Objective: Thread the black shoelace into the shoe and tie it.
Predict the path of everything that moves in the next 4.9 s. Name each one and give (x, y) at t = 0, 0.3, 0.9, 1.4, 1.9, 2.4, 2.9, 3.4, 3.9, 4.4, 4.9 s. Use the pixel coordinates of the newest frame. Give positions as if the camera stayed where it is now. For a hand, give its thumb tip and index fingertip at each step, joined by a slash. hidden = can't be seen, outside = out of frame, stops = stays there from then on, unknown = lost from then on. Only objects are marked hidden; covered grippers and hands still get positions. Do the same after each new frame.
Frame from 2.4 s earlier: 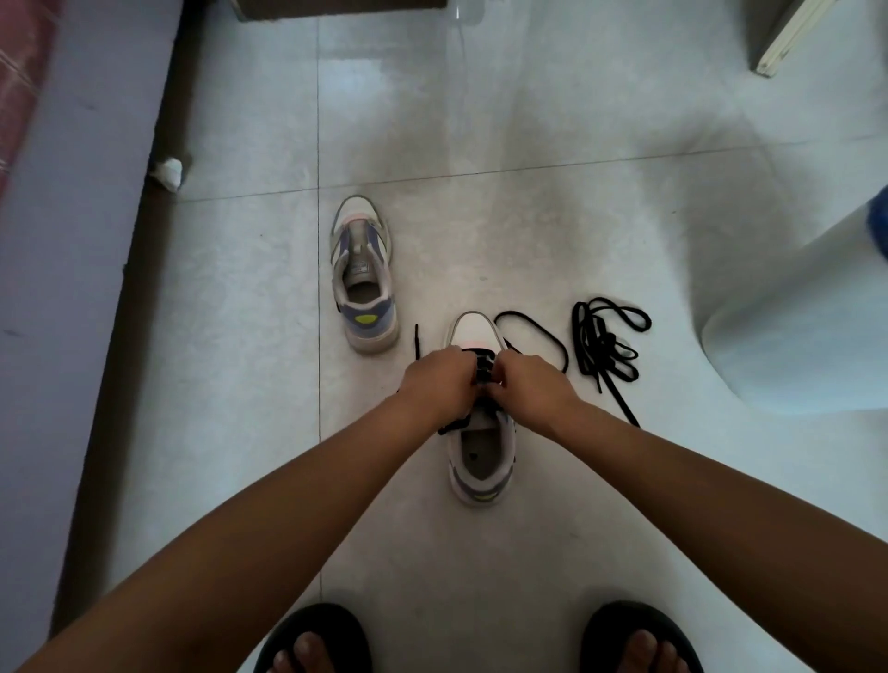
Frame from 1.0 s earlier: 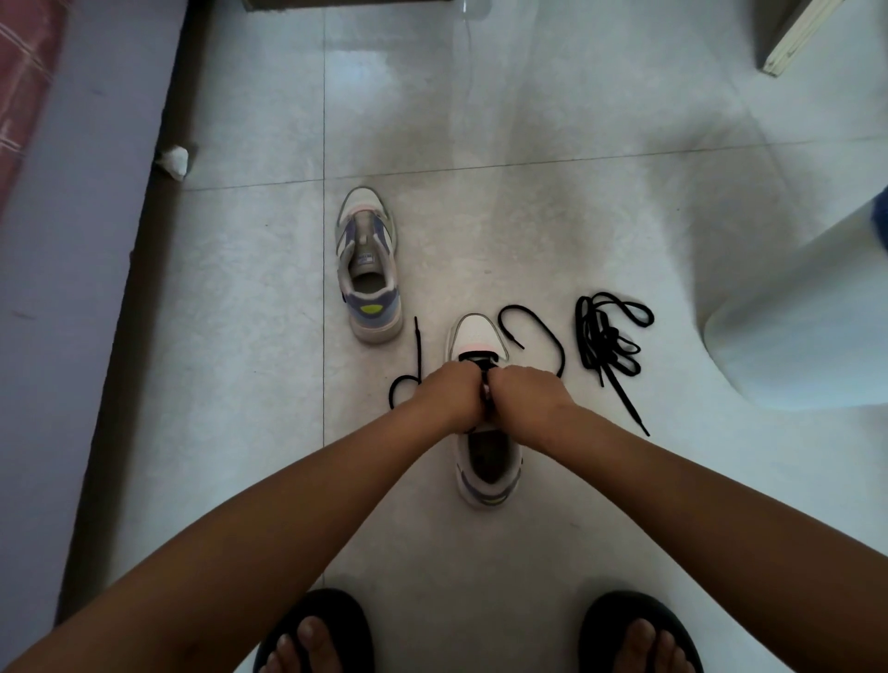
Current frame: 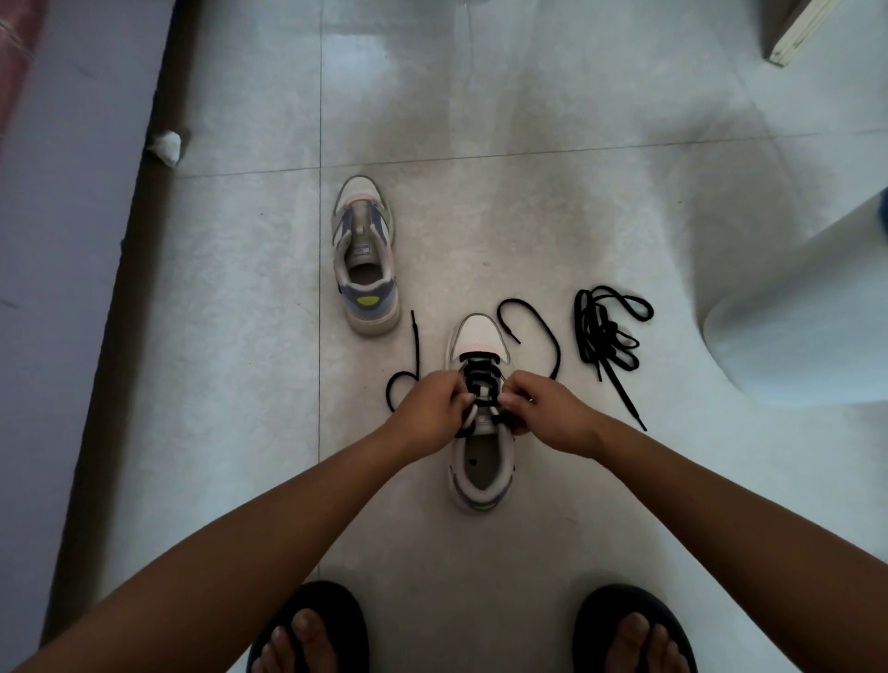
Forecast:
black shoelace: (481, 386) (482, 391) (482, 402) (490, 417) (485, 418) (488, 407) (473, 367) (470, 354) (475, 384) (479, 389) (481, 394)
left hand: (468, 389)/(461, 401) (469, 412)/(456, 408) (501, 508)/(488, 499) (519, 440)/(489, 361) (514, 440)/(490, 366) (493, 369)/(493, 400) (476, 211)/(519, 269) (527, 184)/(510, 213) (385, 390)/(376, 386) (480, 351)/(500, 361) (491, 381)/(473, 397)
right hand: (498, 394)/(505, 405) (488, 431)/(509, 415) (471, 446)/(486, 481) (479, 459)/(474, 483) (476, 476)/(482, 509) (528, 326)/(516, 331) (479, 383)/(478, 373) (445, 386)/(445, 394) (492, 390)/(484, 379) (499, 391)/(488, 382) (493, 392)/(500, 388)

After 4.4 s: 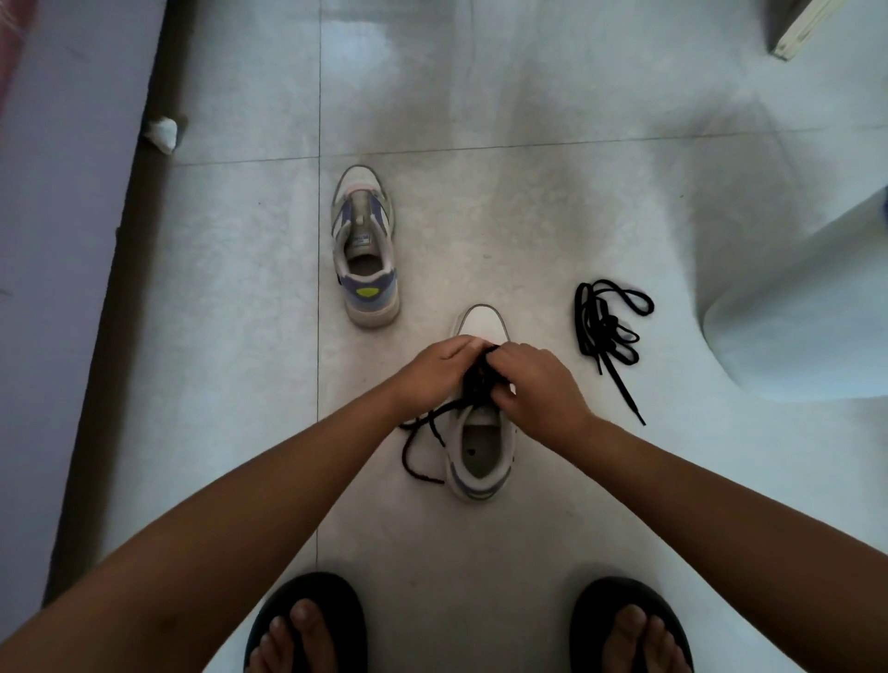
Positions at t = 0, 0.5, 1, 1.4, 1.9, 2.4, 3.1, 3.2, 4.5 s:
left hand: (481, 344)/(500, 354) (491, 374)/(473, 390) (420, 329)/(406, 355) (324, 312)/(347, 333) (482, 371)/(474, 386) (457, 371)/(461, 376) (433, 361)/(454, 372) (420, 373)/(436, 384) (460, 367)/(484, 360)
right hand: (500, 384)/(488, 375) (493, 385)/(500, 381) (498, 382)/(504, 385) (511, 381)/(511, 385) (505, 386)/(500, 379) (637, 300)/(634, 303) (505, 365)/(505, 372) (521, 378)/(517, 383) (480, 394)/(471, 396)

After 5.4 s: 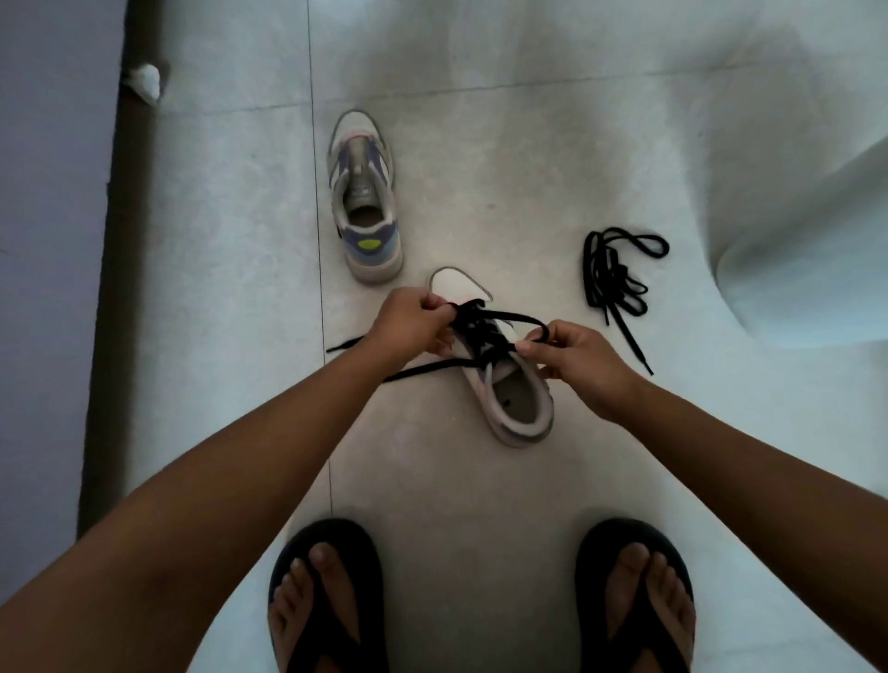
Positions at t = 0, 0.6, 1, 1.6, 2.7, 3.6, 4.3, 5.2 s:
white and blue sneaker: (493, 359) (493, 359) (493, 359) (493, 359) (493, 359) (493, 359) (493, 359) (570, 194)
black shoelace: (483, 336) (481, 337) (478, 336) (496, 344) (495, 357) (488, 358) (490, 359) (570, 172)
left hand: (447, 315)/(449, 326) (395, 322)/(399, 316) (397, 316)/(395, 311) (505, 304)/(484, 327) (478, 335)/(476, 333) (424, 318)/(422, 305) (404, 292)/(399, 293) (392, 245)/(378, 231)
right hand: (516, 349)/(528, 350) (527, 360)/(542, 368) (526, 356)/(533, 363) (504, 308)/(493, 337) (524, 354)/(532, 355) (547, 388)/(562, 400) (560, 404)/(560, 373) (563, 291)/(569, 270)

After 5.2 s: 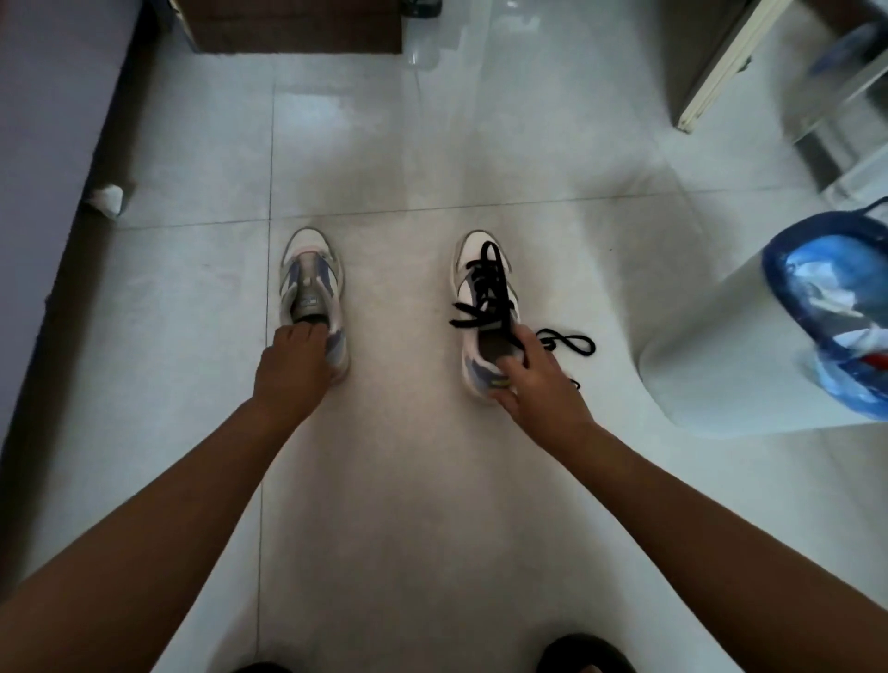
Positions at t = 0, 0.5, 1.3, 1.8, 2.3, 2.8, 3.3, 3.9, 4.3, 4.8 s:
white and blue sneaker: (312, 305) (362, 383) (288, 462) stops
black shoelace: (488, 296) (503, 279) stops
black shoelace: (562, 344) (550, 372) (461, 426) outside outside outside outside outside outside outside
left hand: (335, 351)/(322, 336) (382, 466)/(377, 451) (499, 315)/(500, 312) outside outside outside outside outside outside outside
right hand: (498, 392)/(503, 371) (564, 417)/(567, 397) (475, 309)/(488, 333) outside (463, 47)/(505, 115) outside outside outside outside outside

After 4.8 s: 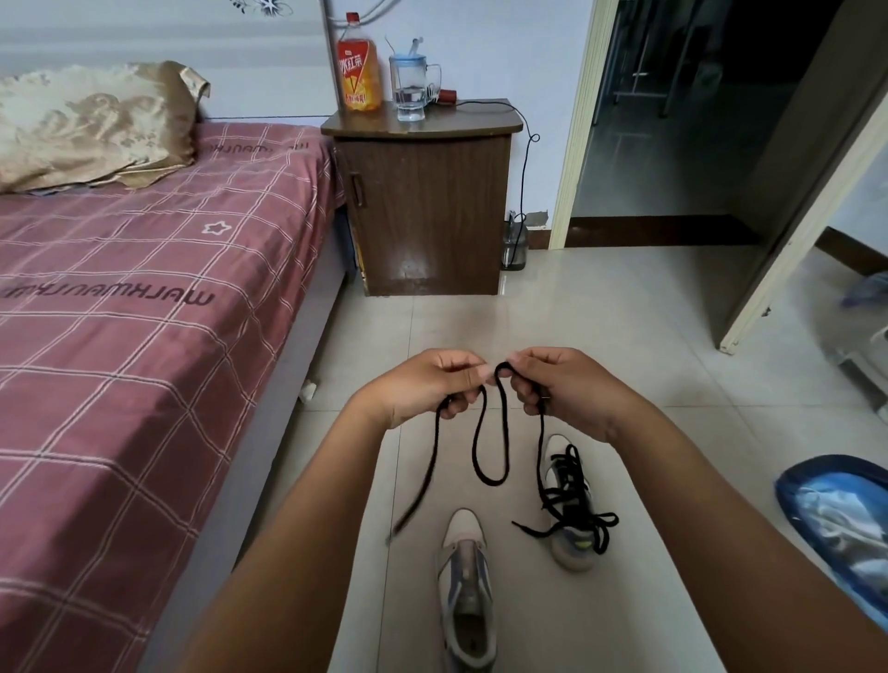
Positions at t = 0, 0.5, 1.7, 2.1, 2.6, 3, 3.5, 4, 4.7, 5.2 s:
black shoelace: (502, 402) (466, 367) (449, 406) (421, 429) (442, 515) (463, 490) (527, 479) (476, 339) (480, 417) (487, 444)
left hand: (493, 368)/(498, 387) (432, 354)/(424, 368) (336, 344)/(341, 364) (296, 351)/(306, 367) (382, 340)/(390, 329) (447, 367)/(450, 356) (398, 411)/(391, 433) (329, 381)/(342, 388) (444, 532)/(445, 536) (451, 577)/(454, 586)
right hand: (505, 355)/(496, 379) (520, 374)/(524, 400) (577, 460)/(594, 484) (636, 553)/(664, 572) (508, 386)/(507, 390) (441, 397)/(443, 418) (544, 375)/(550, 397) (480, 240)/(485, 255) (496, 528)/(493, 538) (519, 562)/(509, 571)

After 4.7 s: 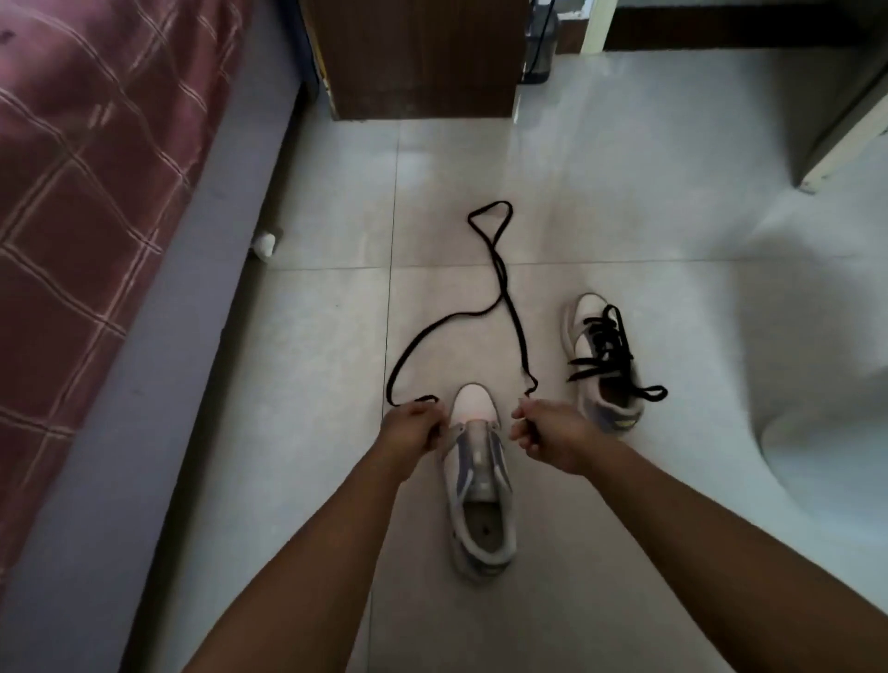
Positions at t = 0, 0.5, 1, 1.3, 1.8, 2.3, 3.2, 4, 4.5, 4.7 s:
white and blue sneaker: (479, 482) (479, 482) (479, 482) (479, 482) (479, 482) (479, 482) (499, 542) (493, 549) stops
black shoelace: (497, 271) (506, 306) (507, 308) stops
left hand: (450, 414)/(451, 419) (460, 465)/(463, 474) (462, 462)/(455, 453) (463, 461)/(454, 453) (471, 464)/(465, 460) (465, 466)/(461, 465) (472, 483)/(464, 473) (473, 479)/(479, 493) (468, 472)/(480, 478) (469, 476)/(479, 481)
right hand: (516, 408)/(512, 421) (543, 446)/(529, 455) (521, 469)/(523, 455) (520, 464)/(523, 452) (518, 474)/(521, 461) (513, 469)/(509, 455) (500, 477)/(504, 458) (510, 510)/(504, 495) (492, 473)/(496, 467) (508, 505)/(501, 492)

